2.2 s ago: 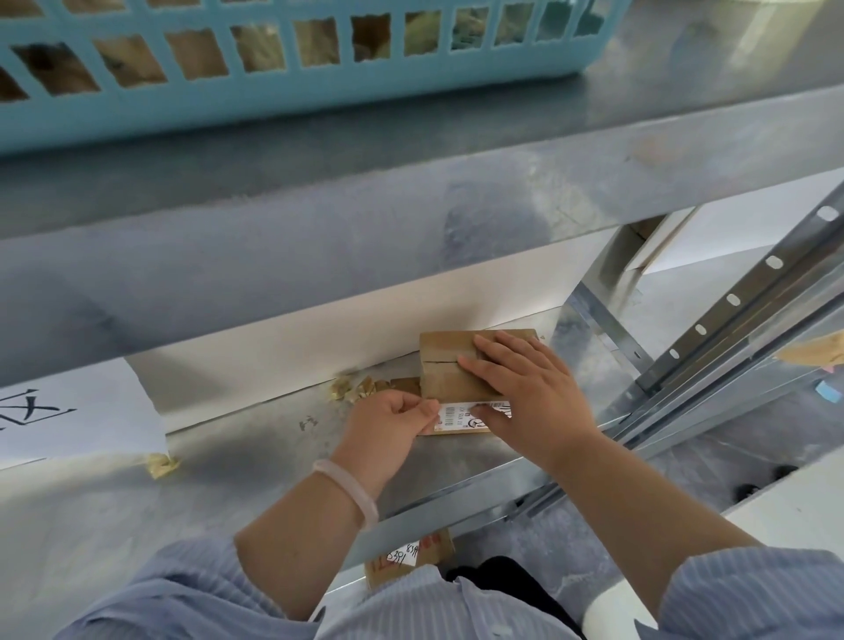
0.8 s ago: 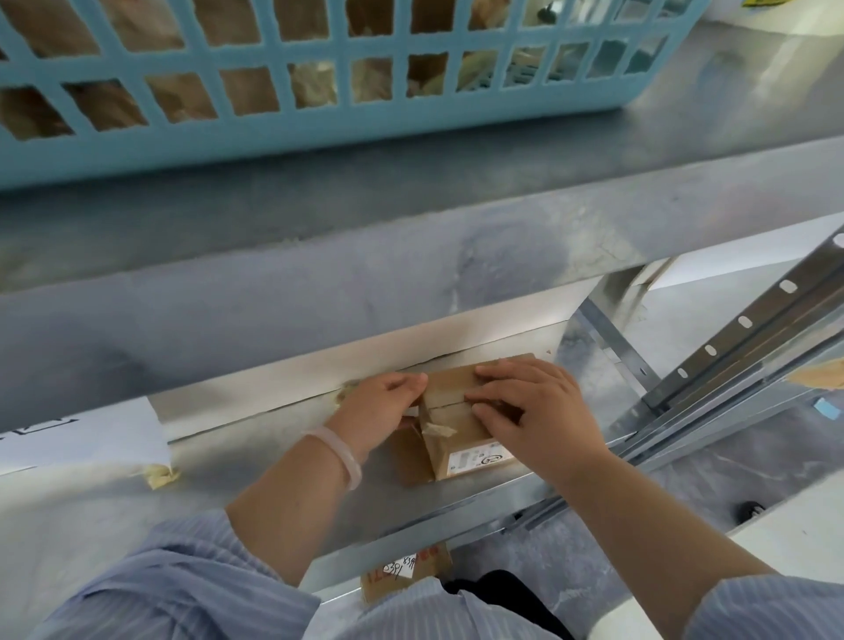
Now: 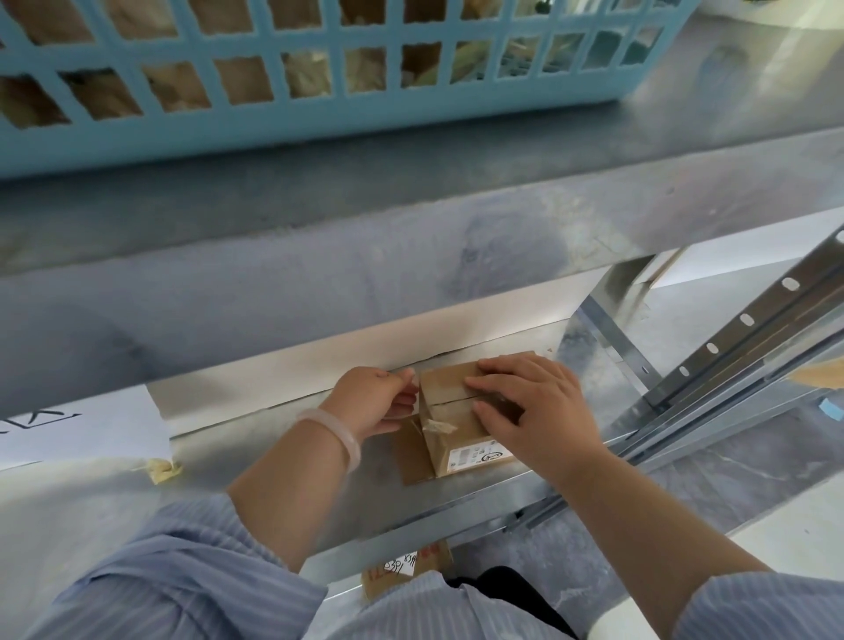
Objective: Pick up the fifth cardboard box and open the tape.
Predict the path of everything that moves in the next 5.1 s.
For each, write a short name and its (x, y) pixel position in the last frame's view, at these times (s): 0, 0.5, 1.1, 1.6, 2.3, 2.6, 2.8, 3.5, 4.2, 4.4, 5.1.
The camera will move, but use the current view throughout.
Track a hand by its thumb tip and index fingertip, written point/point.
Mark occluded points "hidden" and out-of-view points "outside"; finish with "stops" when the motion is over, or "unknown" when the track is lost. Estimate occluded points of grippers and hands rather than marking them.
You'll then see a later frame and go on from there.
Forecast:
small brown cardboard box: (472, 416) (472, 416) (472, 416) (472, 417) (470, 418) (470, 415) (470, 417) (484, 419) (495, 413) stops
strip of clear packing tape: (430, 410) (431, 409) (427, 398) (430, 389) (428, 403) (430, 402) (426, 403) (489, 388) (538, 406) (540, 408) (543, 399)
left hand: (412, 367)/(417, 390) (422, 382)/(421, 396) (415, 353)/(414, 370) (412, 356)/(416, 367) (423, 380)/(427, 374) (416, 382)/(422, 390) (414, 379)/(418, 383) (498, 397)/(483, 357) (515, 414)/(487, 356) (514, 413)/(485, 357) (513, 421)/(494, 361)
right hand: (475, 403)/(469, 380) (477, 402)/(469, 379) (476, 401)/(467, 381) (475, 402)/(465, 383) (473, 402)/(464, 382) (473, 398)/(465, 381) (471, 400)/(464, 382) (531, 388)/(492, 357) (548, 426)/(552, 432) (549, 422)/(556, 435) (570, 377)/(568, 383)

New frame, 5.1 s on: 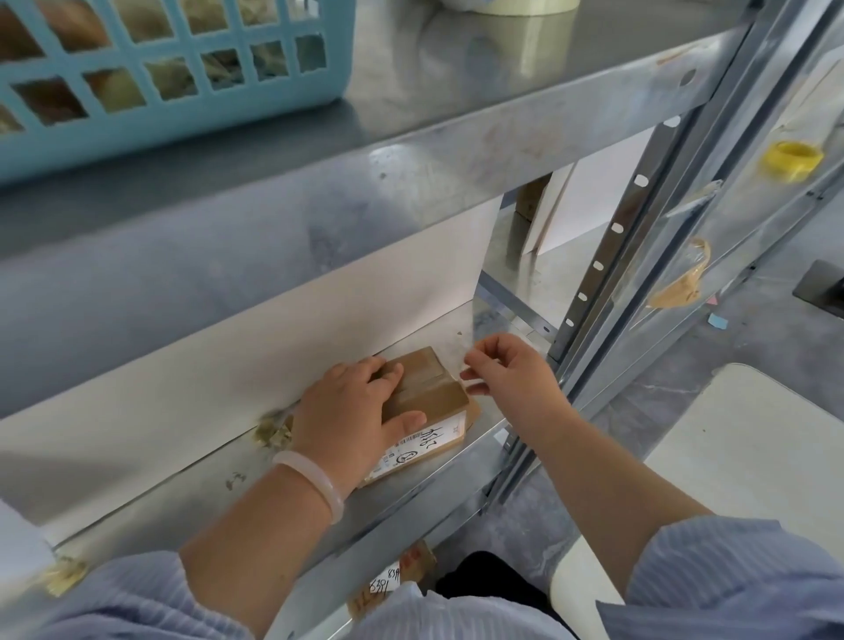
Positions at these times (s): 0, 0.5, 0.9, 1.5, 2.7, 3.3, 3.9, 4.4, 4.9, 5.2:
small brown cardboard box: (410, 412) (407, 422) (406, 423) (405, 424) (408, 419) (408, 419) (405, 423) (402, 427) (399, 424) (391, 423)
strip of clear packing tape: (450, 381) (450, 390) (455, 394) (454, 393) (456, 378) (449, 393) (408, 390) (413, 393) (396, 386) (364, 399)
left hand: (423, 410)/(398, 358) (417, 434)/(401, 366) (418, 435)/(402, 366) (419, 431)/(407, 362) (424, 419)/(402, 357) (421, 415)/(399, 357) (421, 416)/(402, 369) (424, 387)/(415, 388) (388, 392)/(389, 384) (342, 393)/(352, 387)
right hand: (469, 354)/(468, 360) (442, 368)/(435, 378) (444, 392)/(431, 387) (440, 379)/(440, 375) (459, 346)/(457, 355) (440, 396)/(449, 384) (408, 361)/(411, 371) (418, 381)/(407, 376) (417, 410)/(408, 375) (418, 406)/(409, 373)

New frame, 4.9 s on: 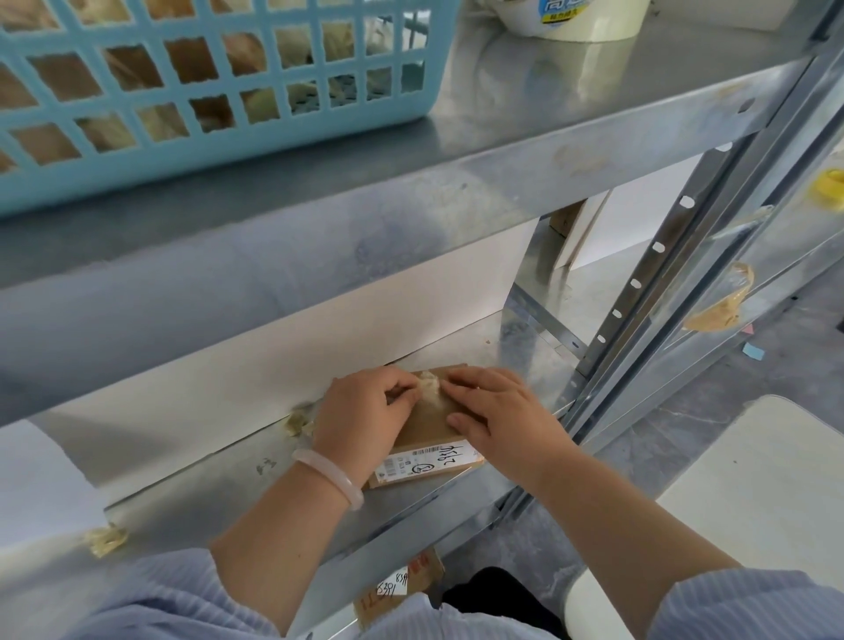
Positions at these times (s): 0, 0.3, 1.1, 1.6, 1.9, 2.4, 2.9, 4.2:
small brown cardboard box: (427, 425) (420, 423) (420, 423) (413, 421) (413, 420) (402, 422) stops
strip of clear packing tape: (427, 387) (396, 397) (416, 408) (384, 404) (380, 401) (359, 404) (369, 419) (363, 399)
left hand: (419, 392)/(420, 384) (375, 389)/(385, 384) (419, 394)/(410, 403) (375, 407)/(381, 404) (401, 411)/(391, 386) (340, 410)/(351, 404) (377, 437)/(382, 386) (352, 402)/(361, 393)
right hand: (446, 412)/(439, 378) (447, 409)/(439, 376) (434, 416)/(426, 369) (432, 415)/(422, 369) (429, 415)/(419, 370) (424, 414)/(406, 380) (423, 417)/(411, 380) (427, 415)/(414, 387)

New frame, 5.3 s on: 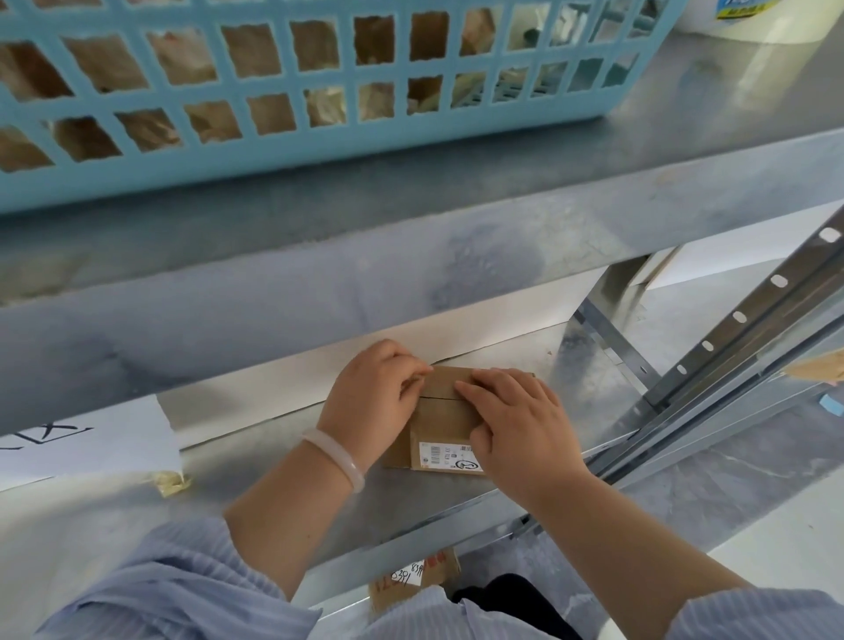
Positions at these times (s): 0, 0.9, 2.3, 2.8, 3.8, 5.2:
small brown cardboard box: (460, 422) (460, 420) (455, 420) (454, 420) (455, 421) (489, 426)
strip of clear packing tape: hidden (400, 406) (405, 399) (401, 418) (337, 411) (277, 444)
left hand: (422, 378)/(429, 366) (425, 388)/(410, 373) (402, 402)/(404, 400) (401, 409)/(406, 413) (320, 420)/(329, 405) (415, 414)/(430, 408)
right hand: (484, 419)/(466, 391) (482, 421)/(466, 391) (483, 418)/(466, 387) (485, 415)/(465, 384) (485, 413)/(465, 378) (553, 389)/(549, 380)

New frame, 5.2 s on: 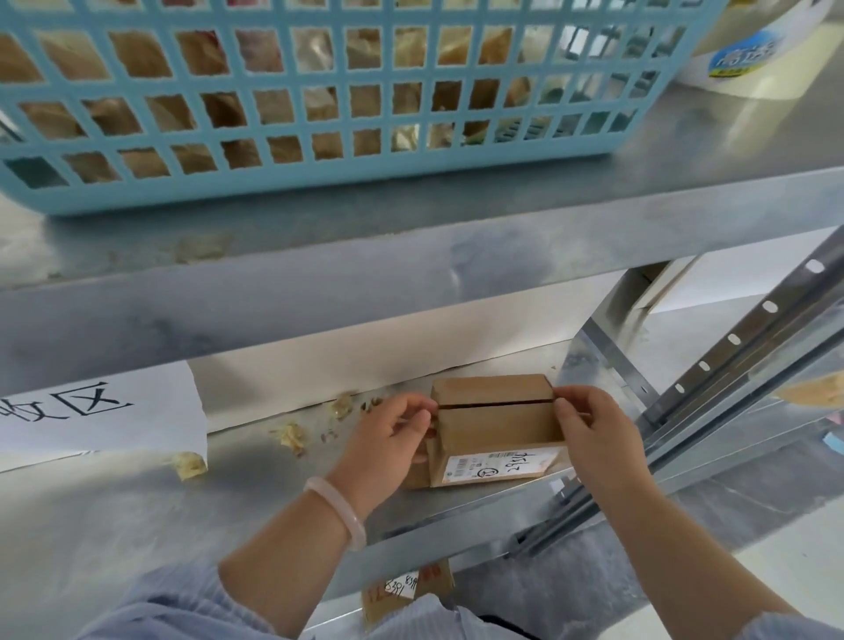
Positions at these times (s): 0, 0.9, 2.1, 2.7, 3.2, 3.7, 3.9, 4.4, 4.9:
small brown cardboard box: (494, 429) (478, 423) (499, 458) (492, 457) (493, 458) (497, 457) (503, 458) (478, 475) (259, 587)
left hand: (426, 413)/(440, 408) (487, 447)/(430, 379) (475, 485)/(484, 439) (494, 492)/(475, 424) (475, 483)/(446, 420) (479, 485)/(472, 435) (469, 464)/(453, 414) (437, 484)/(409, 425) outside/(124, 588)
right hand: (556, 398)/(552, 389) (489, 438)/(515, 379) (553, 468)/(566, 446) (509, 473)/(523, 413) (526, 465)/(554, 411) (539, 452)/(579, 427) (556, 443)/(577, 424) (523, 455)/(540, 412) (326, 546)/(353, 440)

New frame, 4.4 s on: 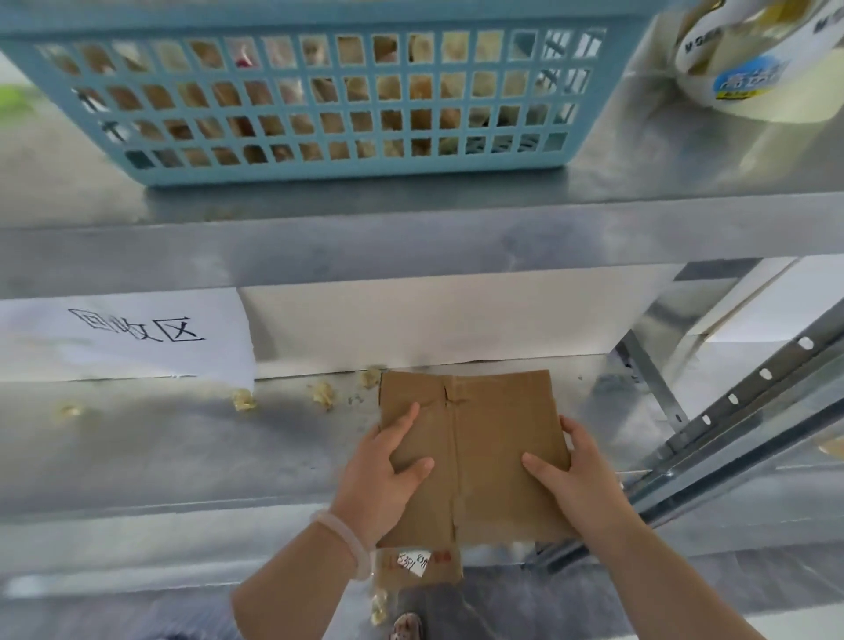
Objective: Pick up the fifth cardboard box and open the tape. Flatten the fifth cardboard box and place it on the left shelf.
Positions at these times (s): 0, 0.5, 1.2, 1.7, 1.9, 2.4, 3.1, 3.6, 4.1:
small brown cardboard box: (471, 457) (267, 493) outside outside outside outside outside outside outside
left hand: (430, 454)/(416, 398) (202, 527)/(176, 464) outside outside outside outside outside outside outside
right hand: (518, 449)/(546, 413) (324, 477)/(363, 400) outside outside outside outside outside outside outside

